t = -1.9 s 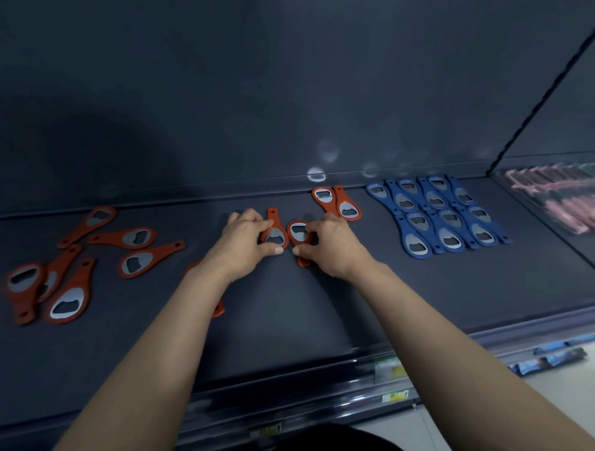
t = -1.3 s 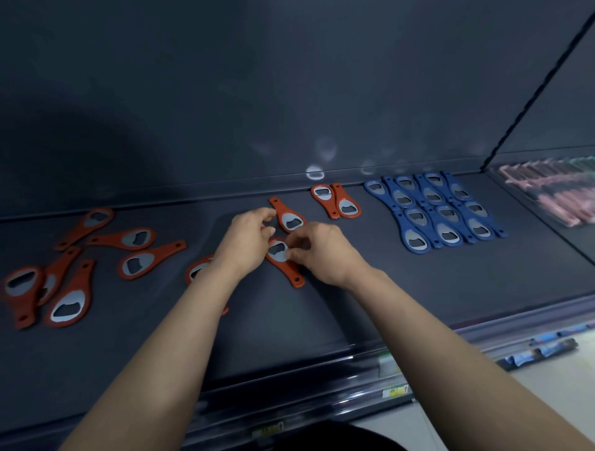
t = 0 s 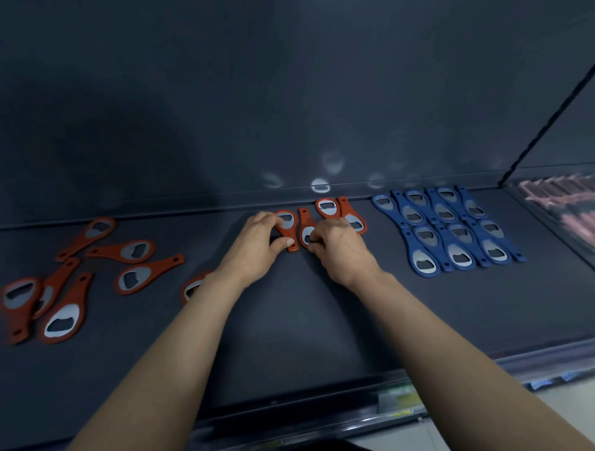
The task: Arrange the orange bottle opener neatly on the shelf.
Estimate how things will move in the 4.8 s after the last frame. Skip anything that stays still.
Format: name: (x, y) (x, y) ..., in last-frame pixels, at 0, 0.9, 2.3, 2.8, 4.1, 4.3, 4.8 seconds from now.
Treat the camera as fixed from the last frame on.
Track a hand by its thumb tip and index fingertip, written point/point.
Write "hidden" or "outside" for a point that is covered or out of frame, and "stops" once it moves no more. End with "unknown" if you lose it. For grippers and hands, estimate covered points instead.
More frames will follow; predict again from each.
orange bottle opener: (307, 229) (314, 219) stops
orange bottle opener: (289, 228) (296, 218) stops
orange bottle opener: (194, 288) (194, 288) (194, 288) (194, 288) (324, 273) (336, 273) (333, 271)
orange bottle opener: (124, 252) (124, 252) (132, 249) (215, 264) (240, 275) (237, 267) (242, 275)
orange bottle opener: (145, 275) (145, 275) (167, 267) (234, 284) (271, 283) (270, 276) (274, 257)
left hand: (291, 236)/(285, 217) (302, 229)/(295, 208) (156, 266)/(151, 238) (218, 285)/(231, 259) (263, 300)/(262, 301) (261, 292)/(260, 294) (262, 271)/(265, 274)
right hand: (312, 239)/(318, 242) (317, 228)/(316, 231) (161, 280)/(166, 248) (254, 279)/(267, 247) (327, 283)/(340, 271) (344, 282)/(355, 273) (335, 281)/(345, 270)

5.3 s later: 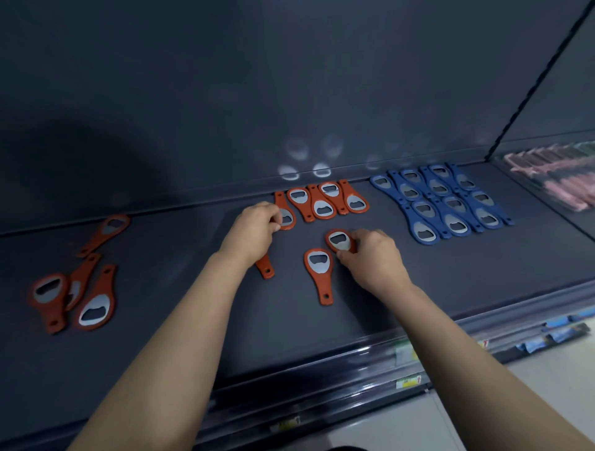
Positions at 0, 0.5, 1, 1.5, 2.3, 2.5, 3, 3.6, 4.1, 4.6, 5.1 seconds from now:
orange bottle opener: (320, 272) (320, 272) (313, 276) (348, 257) (361, 252) (356, 255) (380, 260) (385, 243) (384, 238) (383, 237) (372, 242)
orange bottle opener: (341, 243) (336, 243) (325, 246) (370, 241) (376, 230) (377, 230) (378, 232) (375, 229) (375, 225) (372, 221) (377, 230)
orange bottle opener: (264, 266) (264, 266) (264, 266) (264, 266) (264, 266) (264, 266) (264, 266) (264, 266) (264, 266) (264, 266) (257, 252)
left hand: (271, 224)/(276, 226) (274, 216)/(282, 208) (318, 278)/(305, 260) (349, 259)/(333, 231) (353, 250)/(337, 240) (340, 256)/(331, 249) (355, 254)/(354, 251) (374, 256)/(353, 223) (360, 250)/(354, 225) (319, 236)/(316, 216) (191, 279)/(187, 265)
right hand: (343, 248)/(348, 238) (335, 246)/(344, 242) (327, 250)/(336, 241) (372, 248)/(378, 239) (377, 240)/(386, 239) (377, 240)/(385, 237) (379, 241)/(385, 242) (377, 234)/(381, 240) (375, 229)/(383, 237) (363, 228)/(360, 222) (260, 261)/(264, 244)

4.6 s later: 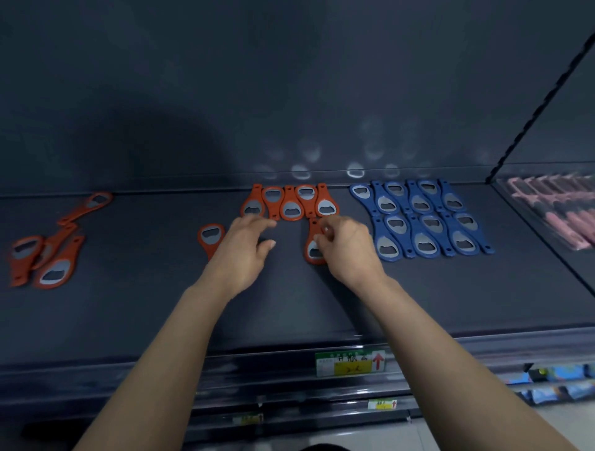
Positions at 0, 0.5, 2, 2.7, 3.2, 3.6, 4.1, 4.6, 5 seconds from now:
orange bottle opener: (315, 244) (248, 254) stops
orange bottle opener: (211, 239) (213, 241) (278, 257) (279, 255) (278, 256) (276, 256) (281, 249) stops
orange bottle opener: (59, 265) (59, 265) (237, 258) (243, 260) (243, 261) (247, 253) (251, 257) (249, 252) (257, 262)
left hand: (272, 236)/(275, 216) (145, 258)/(146, 244) (236, 268)/(239, 259) (242, 275)/(241, 255) (236, 265)/(246, 251) (242, 254)/(243, 247) (247, 265)/(251, 245) (212, 259)/(248, 251) (242, 260)/(253, 266)
right hand: (319, 234)/(320, 228) (209, 251)/(221, 236) (272, 269)/(282, 266) (273, 270)/(282, 264) (276, 267)/(282, 267) (273, 262)/(277, 264) (278, 257)/(285, 258) (278, 255)/(287, 257) (284, 252)/(290, 256)

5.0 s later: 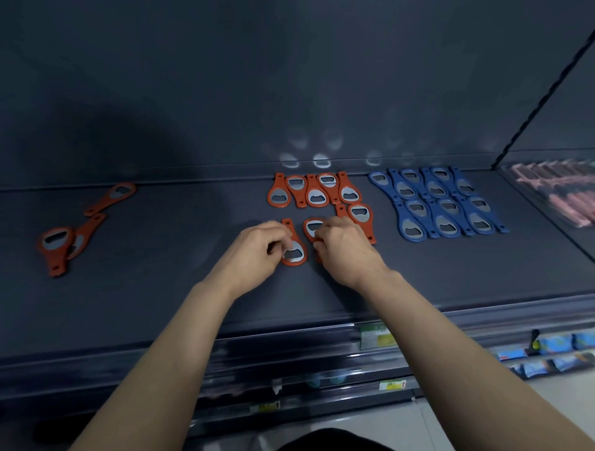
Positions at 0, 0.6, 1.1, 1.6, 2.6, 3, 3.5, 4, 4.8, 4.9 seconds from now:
orange bottle opener: (314, 232) (321, 228) (322, 226) stops
orange bottle opener: (293, 245) (306, 239) (310, 233) (313, 231) (291, 224) stops
orange bottle opener: (113, 197) (113, 197) (113, 197) (113, 197) (113, 197) (113, 197) (136, 203) (218, 241) (260, 241) (258, 240)
orange bottle opener: (85, 236) (85, 236) (85, 236) (85, 236) (85, 236) (85, 230) (91, 227) (186, 243) (223, 249) (223, 249)
orange bottle opener: (56, 247) (56, 247) (56, 247) (56, 247) (56, 247) (52, 230) (58, 228) (156, 240) (193, 259) (184, 254)
left hand: (278, 244)/(290, 250) (308, 243)/(303, 219) (312, 240)/(304, 212) (319, 242)/(311, 214) (156, 254)/(147, 235) (78, 243)/(75, 235) (80, 234)/(78, 235) (175, 250)/(176, 248) (190, 239)/(196, 224) (184, 236)/(188, 222)
right hand: (318, 236)/(321, 240) (319, 233)/(324, 231) (322, 236)/(322, 220) (326, 235)/(327, 226) (207, 242)/(208, 224) (118, 222)/(120, 200) (148, 210)/(144, 201) (220, 243)/(233, 234) (260, 238)/(271, 244) (259, 239)/(271, 243)

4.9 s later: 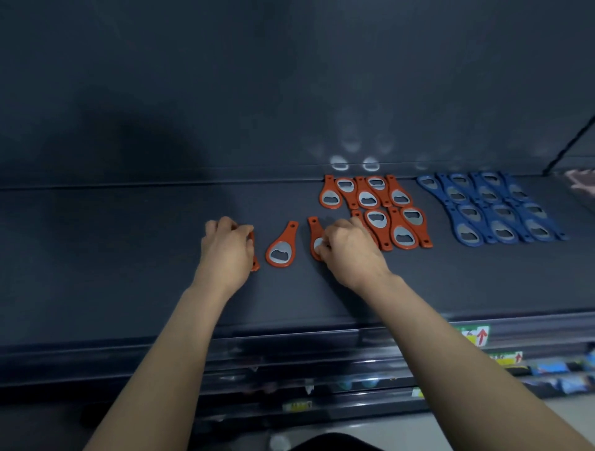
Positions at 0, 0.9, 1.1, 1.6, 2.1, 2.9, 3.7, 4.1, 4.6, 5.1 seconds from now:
orange bottle opener: (317, 240) (323, 239) (318, 240) (317, 250) (327, 236) (337, 225) stops
orange bottle opener: (283, 247) (298, 235) (293, 235) (269, 236) (296, 237) (305, 221) (314, 194) (310, 197) (314, 212) (314, 193)
orange bottle opener: (251, 251) (231, 239) stops
left hand: (247, 234)/(248, 221) (304, 242)/(296, 221) (300, 241)/(292, 221) (275, 244)/(267, 244) (296, 248)/(295, 224) (305, 228)/(302, 213) (313, 200)/(310, 189) (302, 201)/(304, 197) (291, 205)/(303, 198) (317, 204)/(307, 185)
right hand: (321, 238)/(330, 243) (317, 252)/(333, 246) (320, 254)/(328, 245) (323, 241)/(308, 236) (322, 239)/(334, 236) (339, 223)/(342, 219) (344, 205)/(344, 204) (342, 207)/(343, 206) (348, 208)/(347, 209) (339, 210)/(342, 206)

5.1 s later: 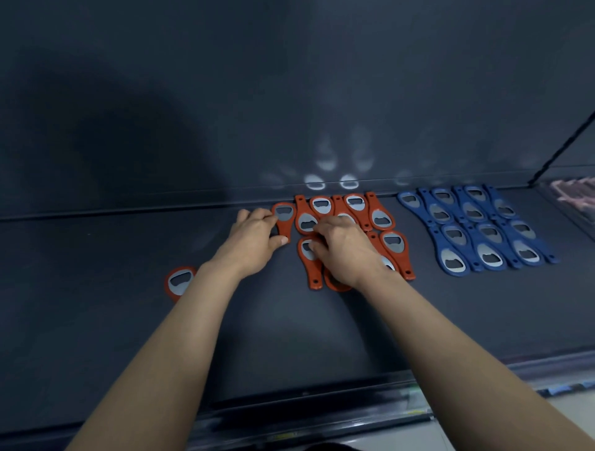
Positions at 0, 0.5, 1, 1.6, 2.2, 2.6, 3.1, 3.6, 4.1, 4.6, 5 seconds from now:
orange bottle opener: (180, 284) (180, 284) (207, 278) (287, 271) (274, 271) (287, 269) (293, 268) (294, 266) (299, 247) stops
left hand: (287, 232)/(276, 209) (259, 229)/(254, 211) (213, 287)/(203, 285) (295, 278)/(285, 254) (243, 286)/(278, 259) (281, 280)/(285, 269) (291, 285)/(292, 267) (313, 276)/(306, 248) (333, 281)/(320, 256) (333, 276)/(321, 254) (335, 276)/(322, 253)
right hand: (311, 239)/(316, 231) (311, 240)/(314, 229) (302, 261)/(303, 251) (334, 270)/(339, 269) (317, 271)/(321, 253) (313, 272)/(317, 251) (313, 273)/(314, 249) (348, 265)/(349, 246) (387, 283)/(391, 255) (392, 274)/(390, 254) (393, 275)/(391, 253)

